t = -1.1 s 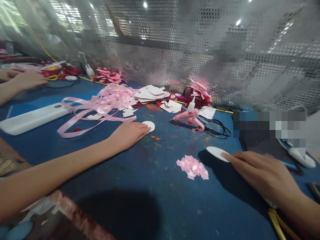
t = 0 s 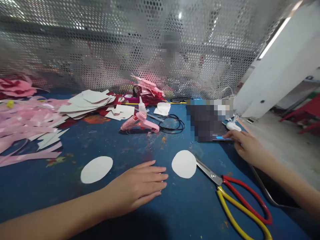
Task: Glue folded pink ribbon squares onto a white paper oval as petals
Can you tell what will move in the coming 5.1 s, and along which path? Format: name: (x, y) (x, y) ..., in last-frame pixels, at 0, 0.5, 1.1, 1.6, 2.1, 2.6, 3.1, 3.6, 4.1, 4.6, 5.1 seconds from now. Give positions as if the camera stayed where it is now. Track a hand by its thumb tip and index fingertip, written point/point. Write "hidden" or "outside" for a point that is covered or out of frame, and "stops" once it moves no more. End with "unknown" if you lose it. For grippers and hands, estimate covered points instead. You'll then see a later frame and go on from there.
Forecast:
left hand: (160, 193)/(170, 189) (157, 191)/(163, 192) (157, 177)/(155, 179) (156, 173)/(155, 176) (152, 162)/(155, 164) (152, 157)/(151, 152) (153, 159)/(151, 154) (154, 160)/(152, 154) (154, 158)/(152, 154) (154, 159)/(153, 156) (155, 160)/(154, 157)
right hand: (237, 141)/(226, 137) (238, 141)/(233, 137) (235, 142)/(229, 139) (227, 117)/(221, 113) (216, 114)/(211, 112) (220, 122)/(214, 119) (220, 123)/(213, 121) (221, 124)/(214, 121) (220, 124)/(214, 121) (221, 126)/(215, 121) (222, 128)/(214, 121)

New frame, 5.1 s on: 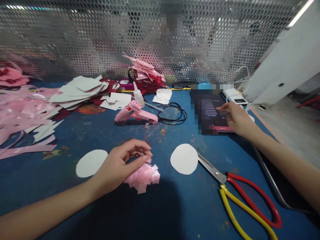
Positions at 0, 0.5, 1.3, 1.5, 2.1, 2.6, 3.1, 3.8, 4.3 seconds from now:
left hand: (150, 157)/(149, 152) (149, 156)/(148, 152) (148, 158)/(147, 151) (147, 158)/(147, 151) (147, 158)/(148, 152) (154, 187)/(166, 167) (155, 185)/(166, 182) (155, 181)/(163, 175) (146, 175)/(157, 173)
right hand: (230, 118)/(221, 110) (233, 115)/(225, 110) (232, 114)/(227, 111) (232, 115)/(227, 111) (231, 120)/(223, 111) (231, 119)/(224, 112) (232, 120)/(223, 111) (240, 113)/(231, 108) (243, 126)/(235, 120)

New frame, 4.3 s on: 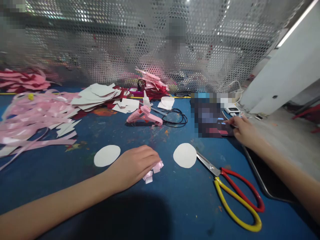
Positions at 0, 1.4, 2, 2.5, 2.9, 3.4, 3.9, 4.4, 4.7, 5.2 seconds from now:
pink hot glue gun: (143, 115) (142, 120) (188, 142) (192, 134) (191, 137) (191, 139) (190, 138) (188, 139) stops
left hand: (154, 164)/(162, 164) (156, 163)/(154, 162) (156, 148)/(154, 149) (166, 158)/(168, 156) (164, 161)/(169, 161) (164, 154)/(166, 153) (158, 139)/(156, 132) (159, 138)/(153, 126) stops
right hand: (236, 130)/(229, 125) (141, 127)/(140, 125) (188, 145)/(183, 138) (191, 139)/(188, 135) (190, 140)/(188, 135) (189, 141)/(187, 135) (190, 142)/(187, 135) (190, 142)/(186, 137) stops

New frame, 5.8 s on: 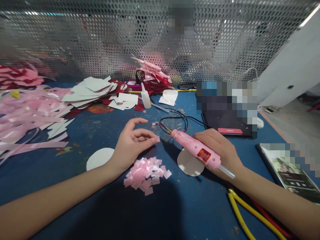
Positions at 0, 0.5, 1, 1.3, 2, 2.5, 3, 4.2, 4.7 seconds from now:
pink hot glue gun: (196, 149) (195, 152) (194, 165) (193, 167) (191, 166) (190, 156) hidden (172, 140) (172, 140)
small pink ribbon square: (157, 139) (156, 137) (157, 140) (158, 142) (158, 142) (157, 142) (171, 188) (206, 235) (205, 232)
left hand: (158, 139)/(146, 124) (157, 137)/(146, 123) (158, 140)/(147, 125) (159, 143)/(148, 127) (159, 144)/(148, 127) (158, 143)/(146, 127) (172, 183)/(160, 156) outside/(192, 199) outside/(194, 195)
right hand: (197, 149)/(190, 143) (196, 151)/(191, 147) (195, 158)/(193, 159) (192, 163)/(192, 161) (192, 162)/(194, 163) (193, 153)/(195, 157) unknown

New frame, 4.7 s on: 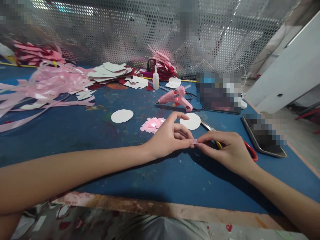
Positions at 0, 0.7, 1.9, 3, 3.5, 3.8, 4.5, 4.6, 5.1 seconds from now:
left hand: (196, 144)/(189, 123) (194, 143)/(193, 124) (187, 151)/(201, 138) (189, 141)/(192, 125) (186, 144)/(196, 129) (187, 144)/(196, 128) (188, 148)/(198, 136) (189, 148)/(197, 138) (190, 146)/(193, 143)
right hand: (199, 146)/(196, 148) (200, 144)/(198, 146) (197, 152)/(199, 159) (201, 142)/(201, 136) (201, 144)/(199, 143) (201, 144)/(199, 143) (200, 148)/(199, 148) (200, 148)/(202, 147) (199, 147)/(206, 148)

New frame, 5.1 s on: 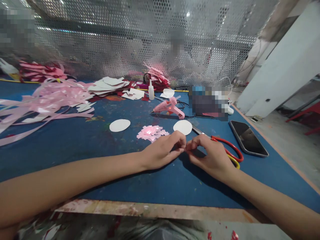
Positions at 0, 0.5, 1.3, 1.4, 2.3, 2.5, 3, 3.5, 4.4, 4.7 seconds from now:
small pink ribbon square: (185, 149) (188, 143) (187, 145) (187, 145) (184, 146) (184, 148) (185, 153) (187, 158) hidden hidden
left hand: (181, 150)/(184, 148) (185, 148)/(186, 135) (188, 148)/(186, 138) (187, 147)/(186, 137) (185, 143)/(189, 144) (185, 145)/(188, 146) (186, 152)/(191, 154) (187, 155)/(193, 160) (183, 137)/(186, 143) (186, 137)/(179, 151)
right hand: (190, 151)/(194, 151) (190, 145)/(194, 141) (187, 145)/(192, 142) (186, 146)/(192, 142) (197, 135)/(200, 134) (199, 132)/(202, 132) (207, 124)/(211, 124) (205, 127)/(207, 127) (203, 129)/(206, 129) (202, 130)/(205, 130)

